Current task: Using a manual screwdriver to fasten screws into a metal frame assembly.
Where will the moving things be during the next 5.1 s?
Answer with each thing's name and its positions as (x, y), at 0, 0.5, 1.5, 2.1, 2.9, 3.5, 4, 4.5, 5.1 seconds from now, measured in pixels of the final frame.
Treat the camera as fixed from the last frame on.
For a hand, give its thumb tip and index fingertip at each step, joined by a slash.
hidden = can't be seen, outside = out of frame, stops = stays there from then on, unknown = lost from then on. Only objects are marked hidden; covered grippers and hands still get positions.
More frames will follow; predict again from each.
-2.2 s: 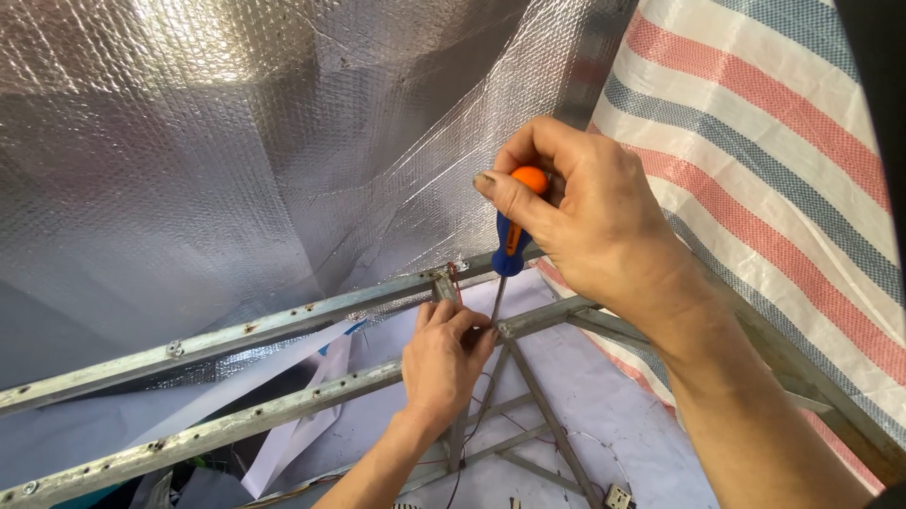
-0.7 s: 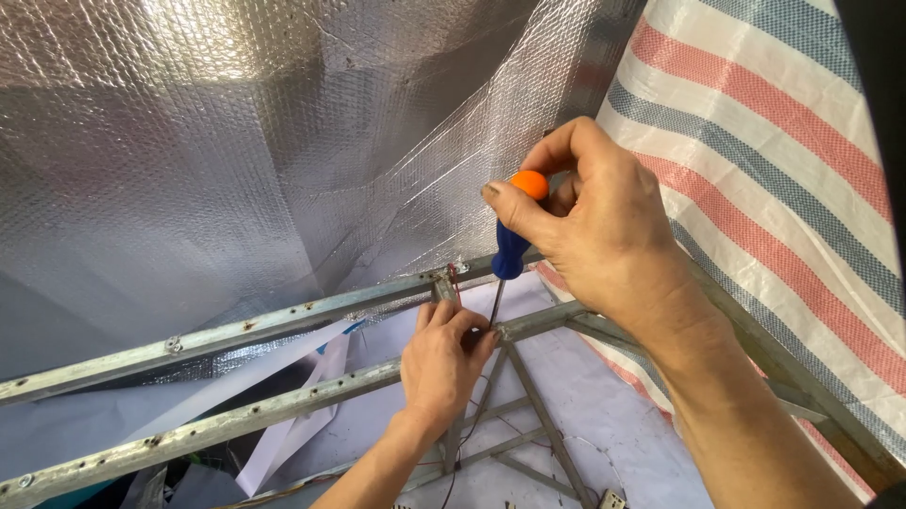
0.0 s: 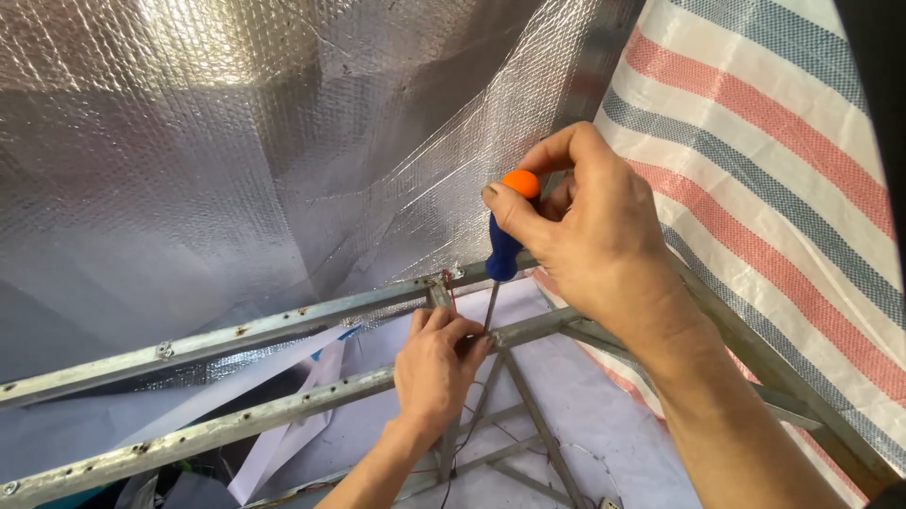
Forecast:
blue and orange screwdriver: (504, 243) (498, 254) (514, 245) (516, 245) (517, 246) (521, 239) (517, 246) (524, 246) (523, 242)
right hand: (493, 202)/(529, 174) (458, 209)/(487, 208) (508, 212)/(526, 180) (503, 206)/(532, 176) (475, 221)/(508, 232) (486, 223)/(511, 210) (481, 242)/(496, 228) (487, 237)/(545, 205) (485, 227)/(526, 195)

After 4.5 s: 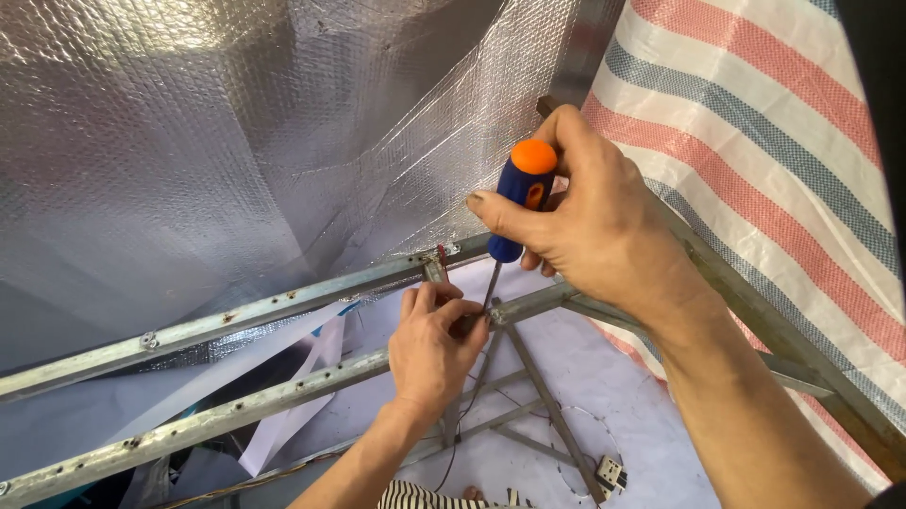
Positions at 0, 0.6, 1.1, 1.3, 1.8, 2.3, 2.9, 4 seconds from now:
blue and orange screwdriver: (514, 219) (513, 215) (500, 227) (505, 222) (497, 224) (502, 225) (497, 223) (618, 192)
right hand: (474, 210)/(536, 174) (472, 200)/(516, 164) (465, 225)/(508, 198) (467, 214)/(477, 159) (489, 230)/(491, 190) (465, 230)/(475, 195) (459, 224)/(504, 193) (600, 164)/(615, 144)

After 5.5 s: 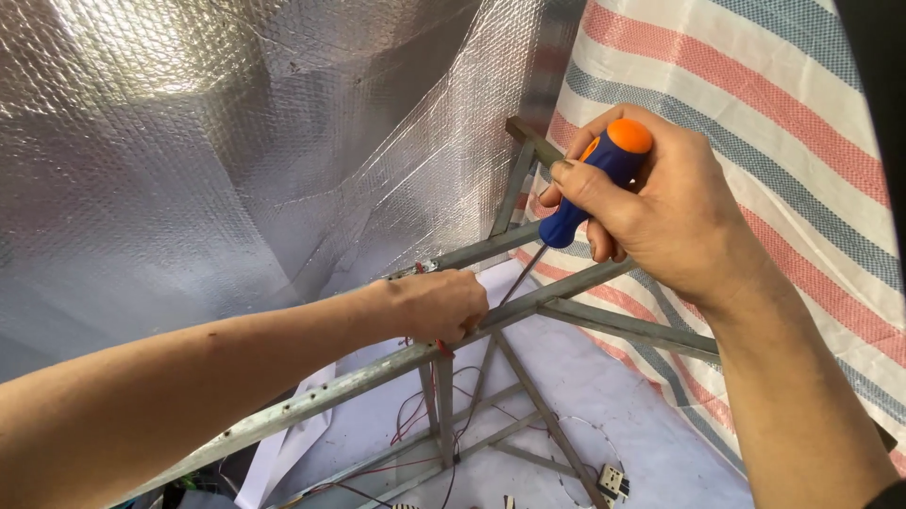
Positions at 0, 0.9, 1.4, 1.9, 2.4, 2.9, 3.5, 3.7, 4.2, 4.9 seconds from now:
left hand: (456, 330)/(464, 336) (475, 339)/(464, 323) (463, 324)/(462, 326) (448, 344)/(434, 339) (466, 343)/(462, 341) (472, 323)/(458, 338) (477, 310)/(471, 311) (470, 318)/(465, 319) (452, 340)/(448, 336) (461, 329)/(443, 323)

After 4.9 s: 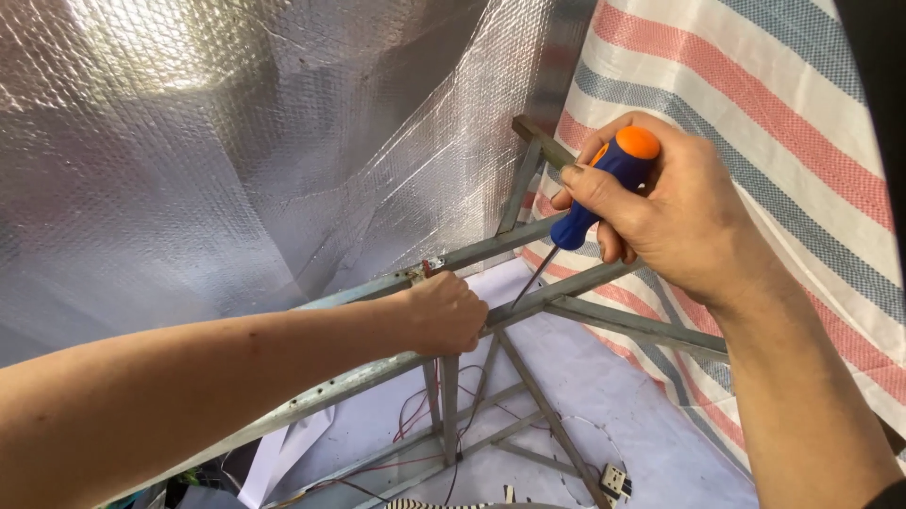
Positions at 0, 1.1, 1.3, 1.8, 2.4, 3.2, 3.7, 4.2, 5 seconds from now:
blue and orange screwdriver: (585, 208) (573, 215) (569, 217) (573, 219) (579, 215) (576, 215) (569, 220) (584, 223) (586, 223)
left hand: (471, 327)/(453, 321) (478, 322)/(481, 317) (466, 324)/(474, 320) (477, 326)/(475, 315) (451, 326)/(455, 312) (461, 341)/(453, 332) (479, 326)/(471, 330) (471, 306)/(468, 307) (473, 320)/(461, 302)
right hand: (567, 185)/(583, 169) (553, 197)/(566, 178) (550, 200)/(563, 180) (554, 203)/(568, 185) (562, 196)/(575, 177) (559, 198)/(573, 182) (551, 204)/(565, 189) (568, 205)/(581, 186) (570, 207)/(584, 193)

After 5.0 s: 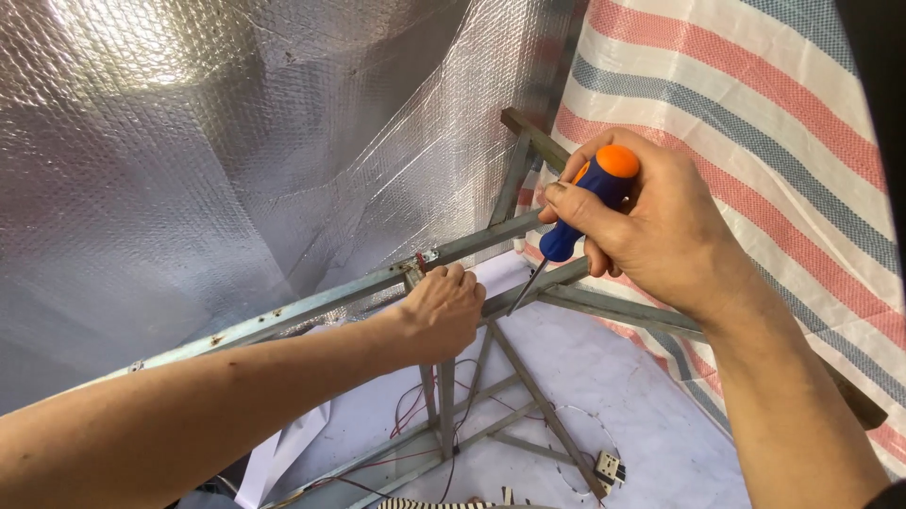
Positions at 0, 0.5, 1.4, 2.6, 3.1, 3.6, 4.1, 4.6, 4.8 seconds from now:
blue and orange screwdriver: (571, 221) (565, 222) (553, 240) (188, 358) outside (46, 358) (93, 374) (118, 365) (89, 374)
left hand: (468, 319)/(455, 302) (466, 316)/(472, 302) (367, 402)/(311, 351) outside (32, 431)/(24, 405) (39, 426)/(38, 413) (152, 448)/(145, 422) (160, 437)/(146, 416) (163, 436)/(149, 415)
right hand: (554, 206)/(567, 191) (547, 205)/(563, 196) (575, 177)/(568, 189) (185, 304)/(198, 303) outside (15, 330)/(58, 304) (72, 347)/(101, 331) (102, 337)/(132, 322) (67, 351)/(99, 328)

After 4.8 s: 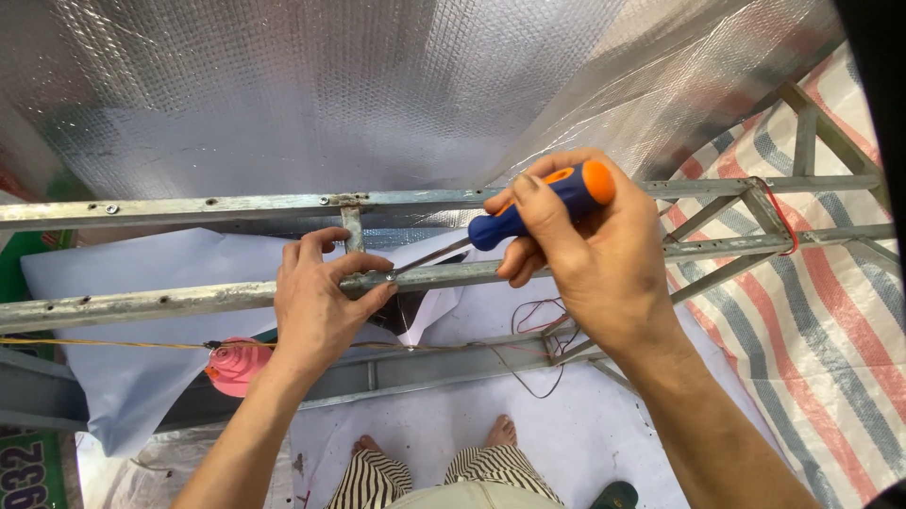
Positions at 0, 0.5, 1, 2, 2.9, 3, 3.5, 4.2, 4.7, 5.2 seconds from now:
blue and orange screwdriver: (512, 221) (416, 180) (397, 150) (379, 138) (386, 145) (388, 146) (393, 145) (377, 146) (382, 149) (393, 149)
right hand: (524, 192)/(526, 178) (395, 166)/(405, 140) (358, 97)/(414, 82) (390, 117)/(355, 76) (326, 50)/(374, 82) (348, 53)/(372, 71) (422, 101)/(389, 64) (390, 97)/(368, 58) (369, 80)/(385, 63) (365, 52)/(376, 60)

